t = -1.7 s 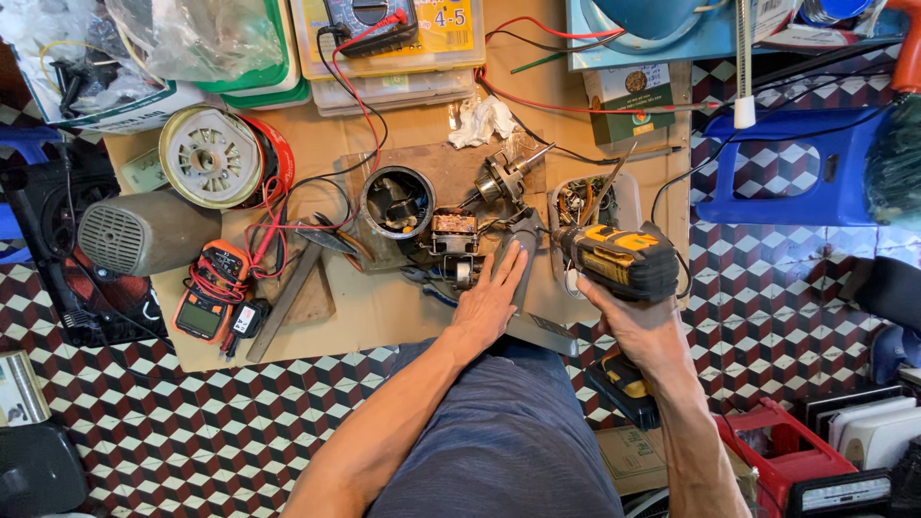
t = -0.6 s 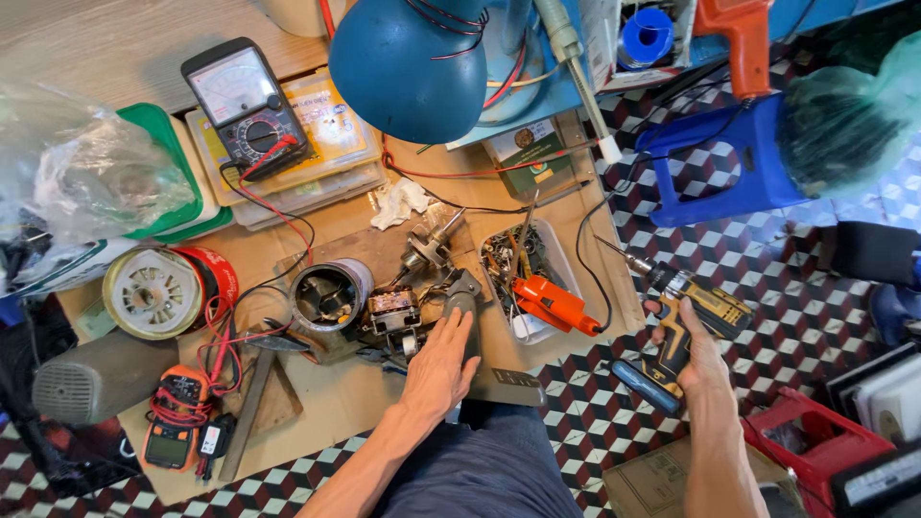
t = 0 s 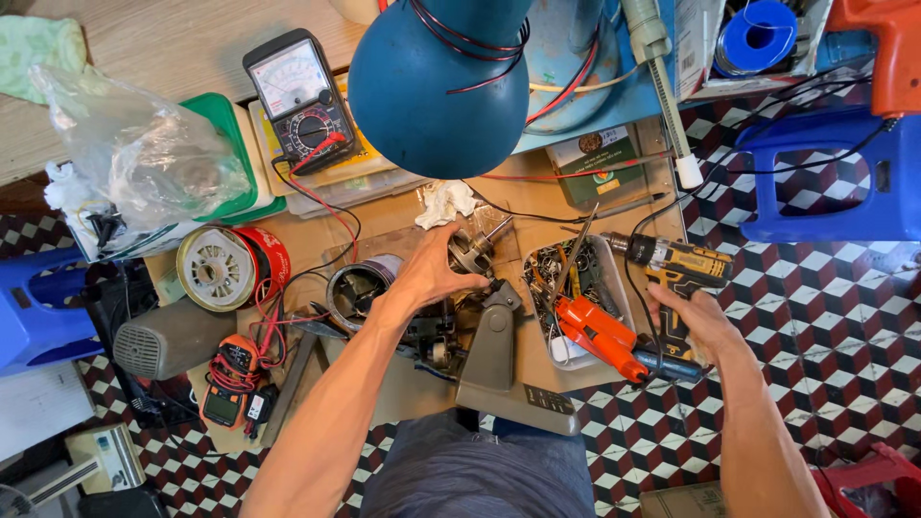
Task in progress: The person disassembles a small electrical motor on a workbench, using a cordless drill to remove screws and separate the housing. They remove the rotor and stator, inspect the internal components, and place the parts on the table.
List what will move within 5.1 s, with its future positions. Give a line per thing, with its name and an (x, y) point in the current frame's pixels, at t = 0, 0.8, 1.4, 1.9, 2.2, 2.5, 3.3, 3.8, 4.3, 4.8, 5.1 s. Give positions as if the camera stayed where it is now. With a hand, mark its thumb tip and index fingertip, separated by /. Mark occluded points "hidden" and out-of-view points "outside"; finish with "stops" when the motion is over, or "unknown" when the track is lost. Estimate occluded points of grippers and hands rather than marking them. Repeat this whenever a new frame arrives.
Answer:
gray plastic fan stand housing: (494, 360) (483, 367) stops
left hand: (482, 284)/(453, 222) (472, 283)/(454, 224) (466, 283)/(450, 224) stops
right hand: (653, 287)/(651, 296) (471, 312)/(503, 276) (479, 294)/(490, 274) (476, 289)/(490, 277) (479, 287)/(491, 276) (478, 288)/(489, 277) (477, 290)/(500, 278) (470, 296)/(498, 280) (508, 305)/(512, 292) (492, 305)/(502, 294) (470, 294)/(485, 276)

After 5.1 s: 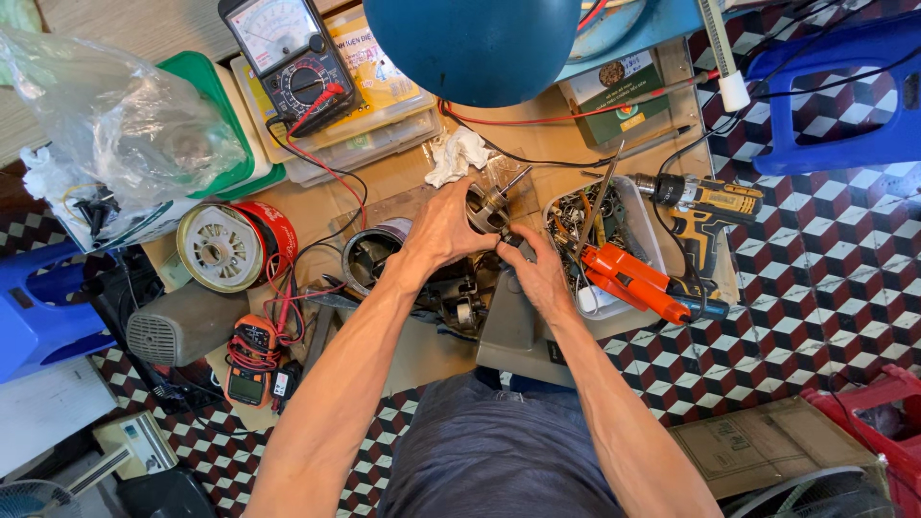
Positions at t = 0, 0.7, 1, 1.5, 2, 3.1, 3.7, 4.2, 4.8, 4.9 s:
left hand: (493, 240)/(471, 175) (500, 226)/(485, 182) (510, 208)/(491, 186) (512, 213)/(489, 187) (506, 202)/(486, 188) (498, 210)/(486, 168) (509, 220)/(492, 184) (512, 206)/(482, 181) (511, 207)/(492, 180) (508, 211)/(493, 179)

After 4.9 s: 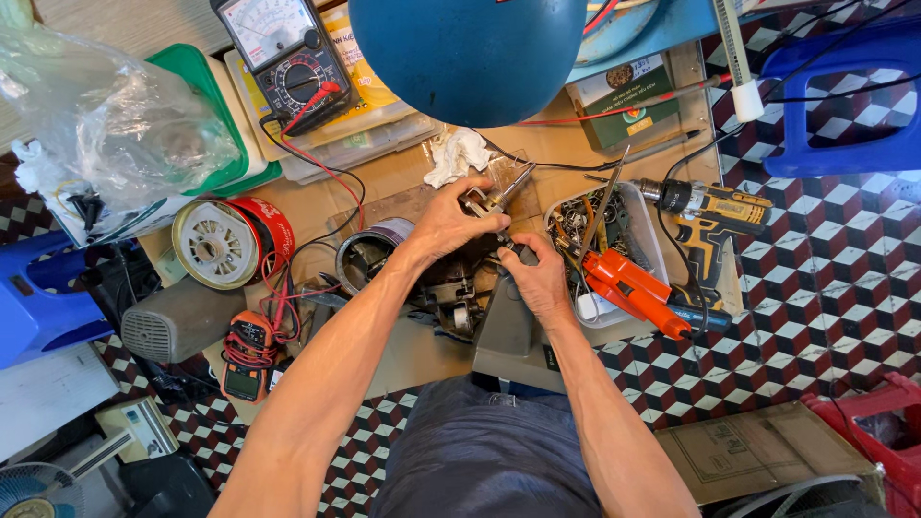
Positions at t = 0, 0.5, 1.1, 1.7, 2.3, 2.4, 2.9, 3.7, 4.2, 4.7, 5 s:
yellow and black cordless drill: (712, 216) (712, 216) (712, 216) (718, 219) outside (888, 457) (786, 453) (621, 357) (623, 350) (599, 343) (594, 343)
gray plastic fan stand housing: (507, 325) (512, 320) (530, 311) stops
left hand: (505, 224)/(491, 188) (449, 207)/(450, 193) (531, 307)/(500, 265) (549, 289)/(502, 242) (543, 272)/(504, 242) stops
right hand: (501, 252)/(509, 244) (506, 247)/(516, 236) (721, 377)/(687, 339) (683, 261)/(701, 256) (885, 466)/(874, 428) (835, 467)/(835, 432) (732, 459)/(715, 417) (597, 374)/(619, 351) (600, 371)/(620, 350) (583, 362)/(602, 334) (574, 360)/(594, 327)

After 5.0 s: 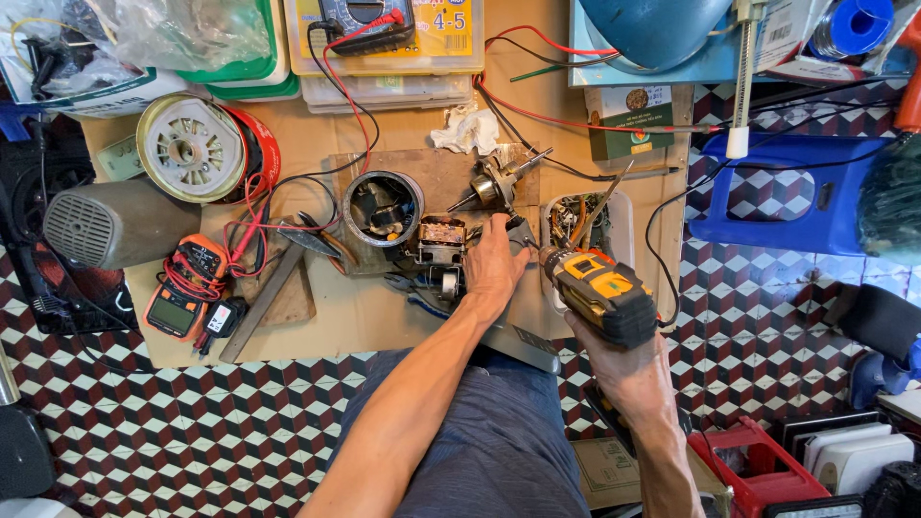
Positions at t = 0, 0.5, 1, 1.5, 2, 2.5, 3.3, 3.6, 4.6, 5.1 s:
yellow and black cordless drill: (603, 296) (609, 297) (775, 391) (719, 316) (662, 251) stops
gray plastic fan stand housing: (507, 294) (508, 294) (496, 292) (496, 289) (501, 287) (480, 297) (480, 297) (480, 297) (496, 282) (483, 294)
left hand: (529, 251)/(503, 220) (530, 250)/(504, 218) (530, 247)/(503, 214) (531, 255)/(501, 206) (519, 297)/(501, 254) (412, 309)/(400, 293) (401, 243)/(342, 164) (382, 240)/(332, 155) (440, 343)/(437, 314) (416, 300)/(388, 264)
right hand: (570, 319)/(586, 296) (574, 319)/(590, 306) (729, 384)/(744, 365) (714, 309)/(699, 299) (657, 281)/(653, 285) (680, 316)/(673, 309) (502, 343)/(519, 316) (510, 351)/(526, 327) (569, 327)/(561, 329) (507, 273)/(529, 258)

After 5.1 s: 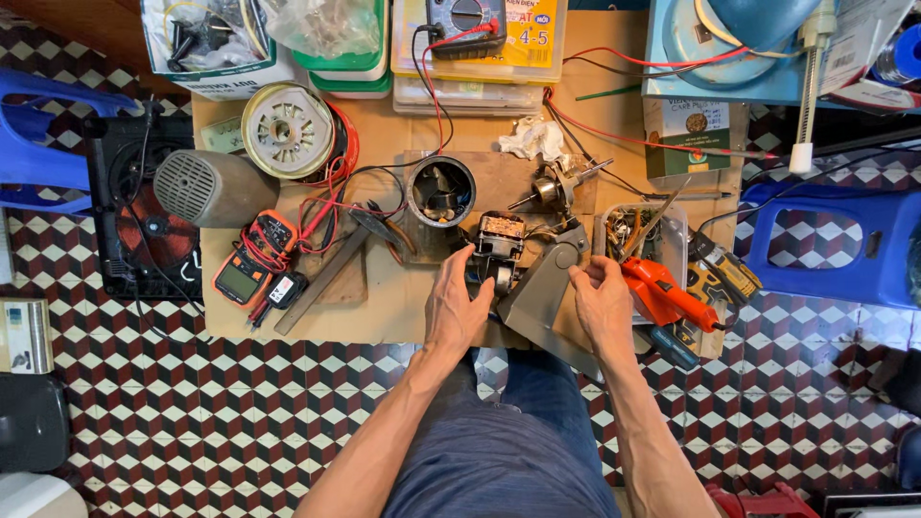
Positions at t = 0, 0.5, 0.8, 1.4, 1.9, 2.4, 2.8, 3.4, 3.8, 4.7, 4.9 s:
metal motor rotor with shaft and end bracket: (553, 187) (545, 195) (551, 188) (547, 192) (565, 197) (569, 193) (563, 196) (558, 195) (558, 197) (558, 207) (559, 210)
gray plastic fan stand housing: (541, 295) (538, 308) (535, 300) (526, 305) stops
left hand: (489, 282)/(467, 246) (547, 200)/(529, 169) (579, 198)/(542, 158) (575, 202)/(555, 160) (590, 202)/(577, 178) (601, 198)/(581, 180) (601, 197)/(579, 181) (594, 199)/(572, 186) (594, 200)/(566, 184) (567, 169)/(550, 193) (576, 200)/(539, 190)
right hand: (575, 268)/(594, 259) (581, 244)/(595, 228) (557, 242)/(601, 229) (559, 219)/(585, 239) (566, 230)/(587, 233) (568, 229)/(577, 227) (566, 228)/(577, 222) (567, 235)/(573, 228) (567, 234)/(573, 229) (573, 231)/(573, 239) (575, 233)/(577, 236)

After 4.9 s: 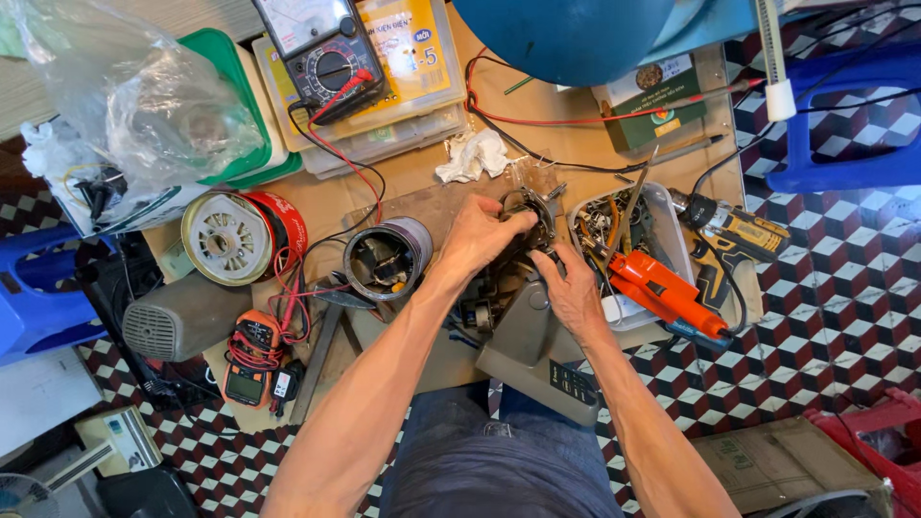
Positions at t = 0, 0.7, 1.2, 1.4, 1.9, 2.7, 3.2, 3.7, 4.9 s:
metal motor rotor with shaft and end bracket: (524, 220) (520, 228) (516, 233) (511, 236) (499, 242) (500, 245) (507, 237) (513, 239) (540, 236)
left hand: (529, 219)/(493, 211) (521, 246)/(500, 218) (515, 252)/(492, 221) (509, 258)/(491, 224) (498, 262)/(476, 236) (492, 271)/(473, 235) (501, 259)/(493, 219) (504, 266)/(500, 228) (549, 247)/(533, 221)
right hand: (536, 258)/(543, 255) (538, 258)/(544, 250) (540, 259)/(545, 251) (542, 256)/(548, 249) (541, 257)/(551, 249) (542, 258)/(548, 252) (547, 254)/(550, 252) (551, 260)/(552, 258) (554, 270)/(550, 274)

